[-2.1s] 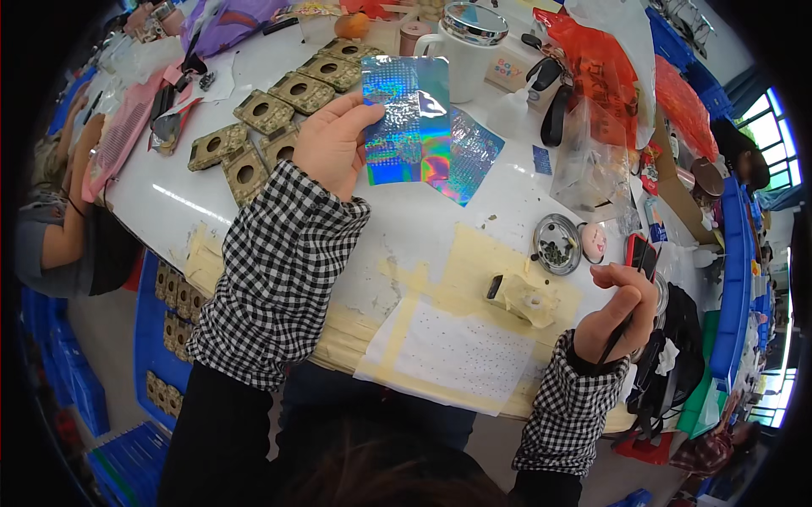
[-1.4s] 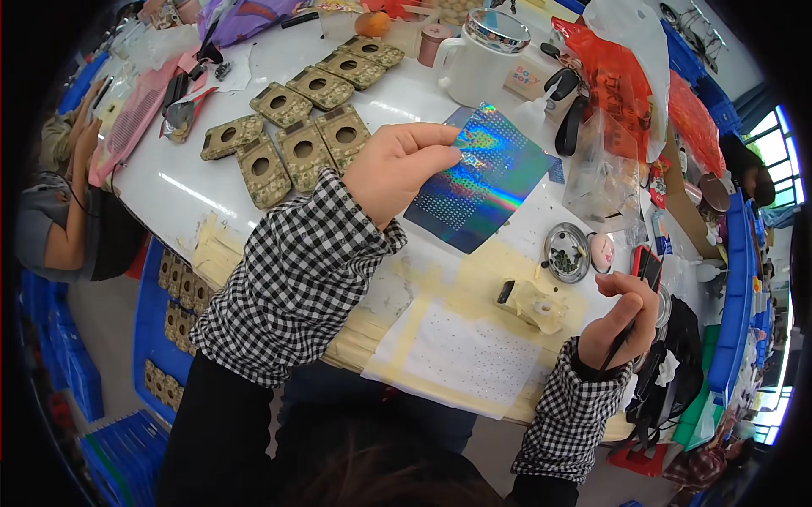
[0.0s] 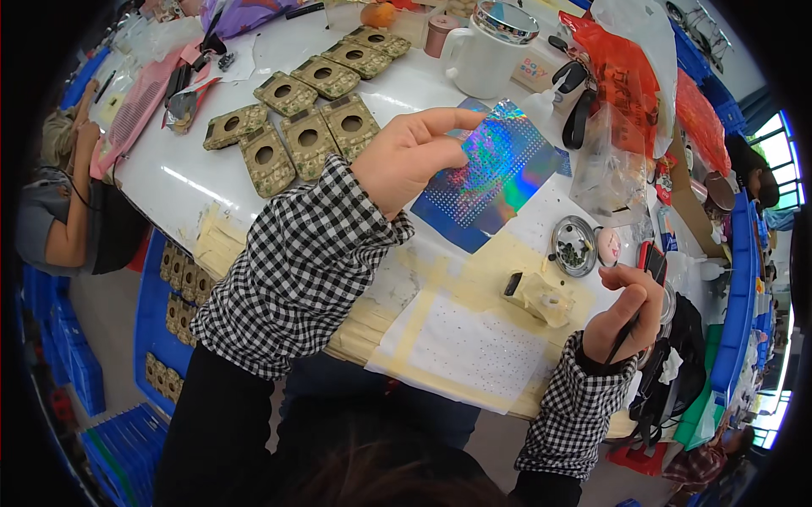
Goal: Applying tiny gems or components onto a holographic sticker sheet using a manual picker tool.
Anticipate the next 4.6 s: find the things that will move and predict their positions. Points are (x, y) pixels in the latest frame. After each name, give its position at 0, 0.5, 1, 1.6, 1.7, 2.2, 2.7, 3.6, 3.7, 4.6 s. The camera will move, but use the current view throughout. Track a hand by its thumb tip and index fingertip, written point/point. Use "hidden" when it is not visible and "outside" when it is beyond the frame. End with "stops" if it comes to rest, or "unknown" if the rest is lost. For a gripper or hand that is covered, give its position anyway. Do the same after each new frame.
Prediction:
holographic sticker sheet: (487, 175) (484, 175) (485, 171) (491, 174) (491, 173) (490, 173) (492, 191) (489, 305) (489, 302) (523, 223)
black tweezers: (624, 335) (624, 334) (622, 334) (622, 335) (621, 336) (622, 335) (623, 337) (595, 321) (597, 320) (602, 328)
left hand: (466, 156)/(496, 130) (466, 152)/(489, 127) (470, 148)/(490, 125) (474, 149)/(497, 123) (474, 149)/(498, 123) (476, 152)/(498, 124) (484, 178)/(500, 153) (515, 291)/(518, 284) (515, 283)/(518, 279) (517, 192)/(535, 187)
right hand: (640, 282)/(621, 266) (639, 285)/(620, 269) (640, 285)/(620, 269) (641, 285)/(620, 269) (641, 285)/(620, 269) (641, 285)/(620, 269) (639, 287)/(620, 271) (551, 287)/(575, 294) (554, 283)/(578, 293) (558, 292)/(588, 300)

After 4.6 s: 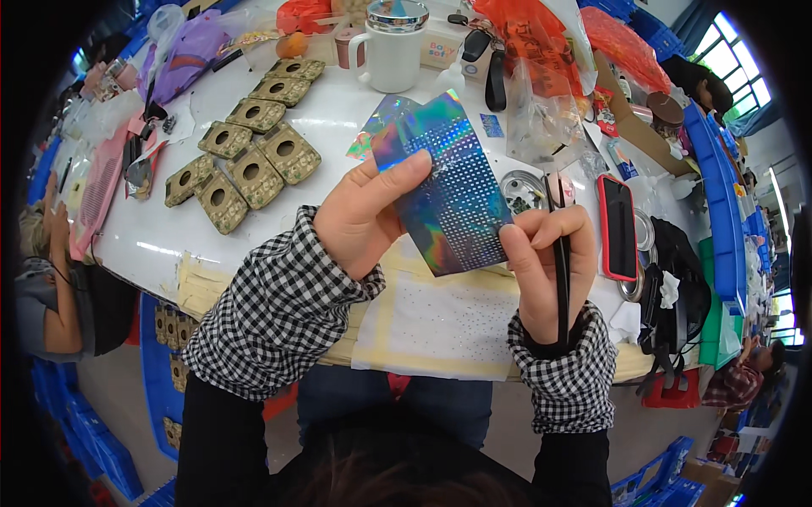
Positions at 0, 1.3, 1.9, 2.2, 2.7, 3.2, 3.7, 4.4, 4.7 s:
holographic sticker sheet: (444, 184) (413, 190) (413, 193) stops
black tweezers: (561, 260) (496, 292) (497, 295) (497, 294) (516, 293) (504, 292) (505, 292) (508, 293) (513, 291)
left hand: (425, 156)/(448, 149) (444, 222)/(445, 194) (446, 222)/(448, 194) (445, 223)/(445, 192) (445, 218)/(449, 192) (443, 220)/(448, 196) stops
right hand: (504, 239)/(537, 236) (451, 278)/(470, 257) (452, 278)/(469, 257) (452, 275)/(469, 257) (465, 334)/(487, 262) (449, 288)/(472, 259) (451, 283)/(472, 258) (453, 282)/(474, 258) (458, 285)/(478, 258)

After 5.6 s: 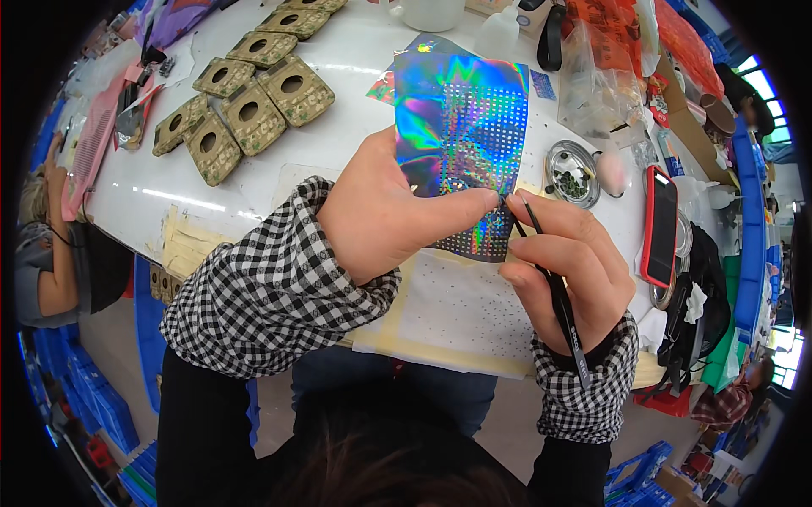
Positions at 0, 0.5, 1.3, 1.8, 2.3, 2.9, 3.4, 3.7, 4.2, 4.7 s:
holographic sticker sheet: (462, 155) (458, 244) (497, 215) (485, 219) (472, 202) (469, 200) (465, 175) (481, 213) (505, 180) (470, 148)
black tweezers: (558, 294) (632, 276) (608, 281) (605, 281) (598, 294) (576, 294) (607, 298) (607, 287) (595, 288) (579, 281)
left hand: (494, 200)/(496, 155) (463, 214)/(489, 189) (502, 178)/(519, 174) (505, 196)/(509, 203) (485, 173)/(485, 186) (483, 166)/(488, 176) (501, 197)/(513, 168) (492, 229)/(546, 203) (516, 236)/(533, 204) (494, 194)/(499, 182)
right hand: (489, 267)/(524, 243) (647, 269)/(588, 230) (548, 230)/(580, 235) (554, 231)/(578, 233) (629, 348)/(549, 230) (524, 308)/(535, 251) (588, 247)/(564, 227) (549, 224)/(545, 226) (550, 226)/(551, 217) (537, 330)/(558, 223)

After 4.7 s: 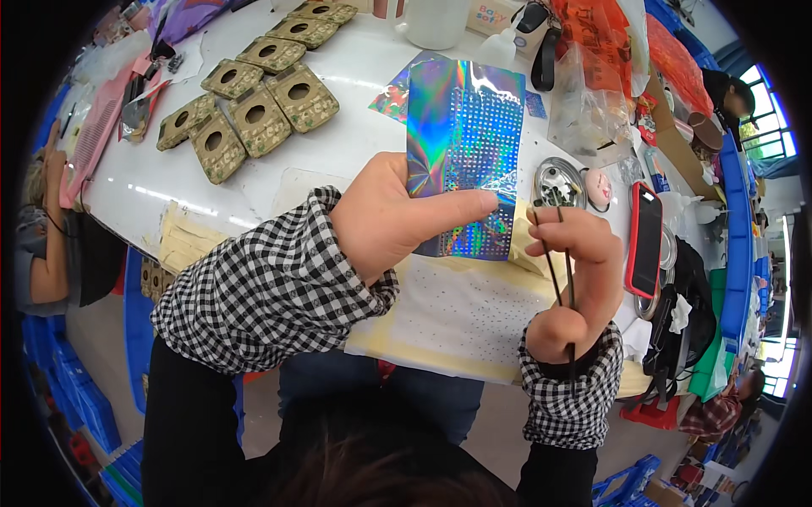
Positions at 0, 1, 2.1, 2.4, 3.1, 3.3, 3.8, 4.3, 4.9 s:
black tweezers: (563, 281) (537, 295) (542, 297) (544, 298) (548, 299) (548, 299) (544, 302) (535, 298) (541, 315)
right hand: (525, 325)/(544, 229) (477, 274)/(516, 244) (486, 265)/(514, 247) (488, 264)/(513, 245) (490, 260)/(515, 245) (489, 265)/(515, 247) (489, 270)/(518, 248) (483, 256)/(522, 224) (495, 256)/(518, 227)

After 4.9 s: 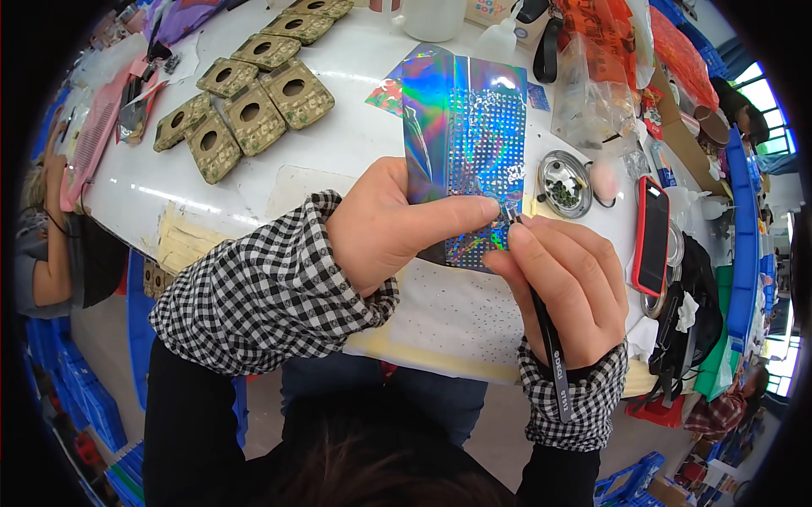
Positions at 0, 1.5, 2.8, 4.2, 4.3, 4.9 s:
holographic sticker sheet: (467, 161) (468, 162) (439, 109) (470, 153) stops
black tweezers: (544, 317) (554, 324) (480, 338) (571, 292) stops
left hand: (484, 208)/(498, 192) (488, 208)/(503, 194) (463, 113)/(475, 131) (491, 202)/(502, 187) stops
right hand: (497, 254)/(520, 225) (498, 265)/(524, 233) (436, 309)/(427, 285) (511, 247)/(535, 212) stops

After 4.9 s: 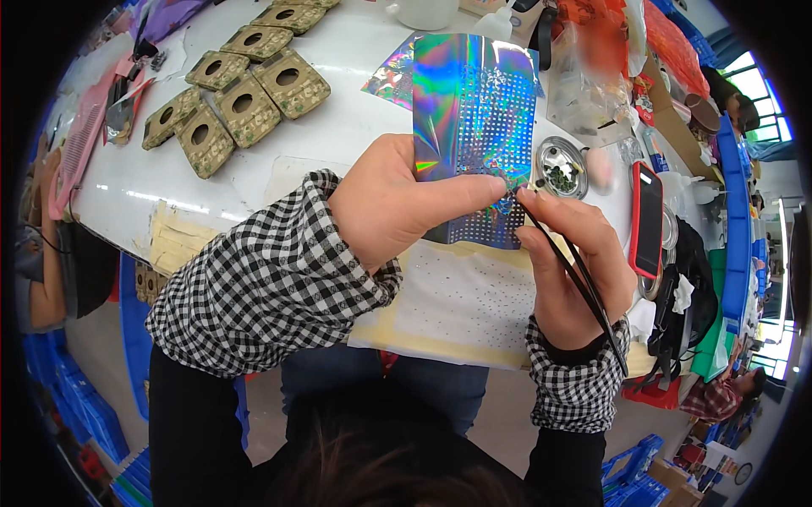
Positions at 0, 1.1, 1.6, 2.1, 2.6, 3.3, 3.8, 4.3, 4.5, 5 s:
holographic sticker sheet: (473, 139) (478, 140) (474, 142) (472, 150) (475, 151) (473, 147) (473, 148) (474, 147) (464, 138) (427, 93)
black tweezers: (579, 279) (575, 278) (574, 279) (544, 311) (550, 309) (556, 308) (558, 308) (565, 309) (560, 314) (475, 333)
left hand: (497, 186)/(502, 173) (494, 199)/(504, 182) (494, 192)/(501, 177) (494, 184)/(505, 179) (498, 185)/(510, 181) (496, 184)/(504, 174) (499, 186)/(507, 175) (497, 185)/(506, 173) (489, 174)/(497, 166) (452, 101)/(454, 99)
right hand: (512, 232)/(539, 195) (517, 226)/(534, 201) (514, 227)/(536, 201) (512, 251)/(517, 214) (511, 254)/(520, 217) (511, 250)/(525, 214) (514, 250)/(523, 215) (516, 248)/(529, 216) (505, 256)/(517, 226) (439, 298)/(429, 272)

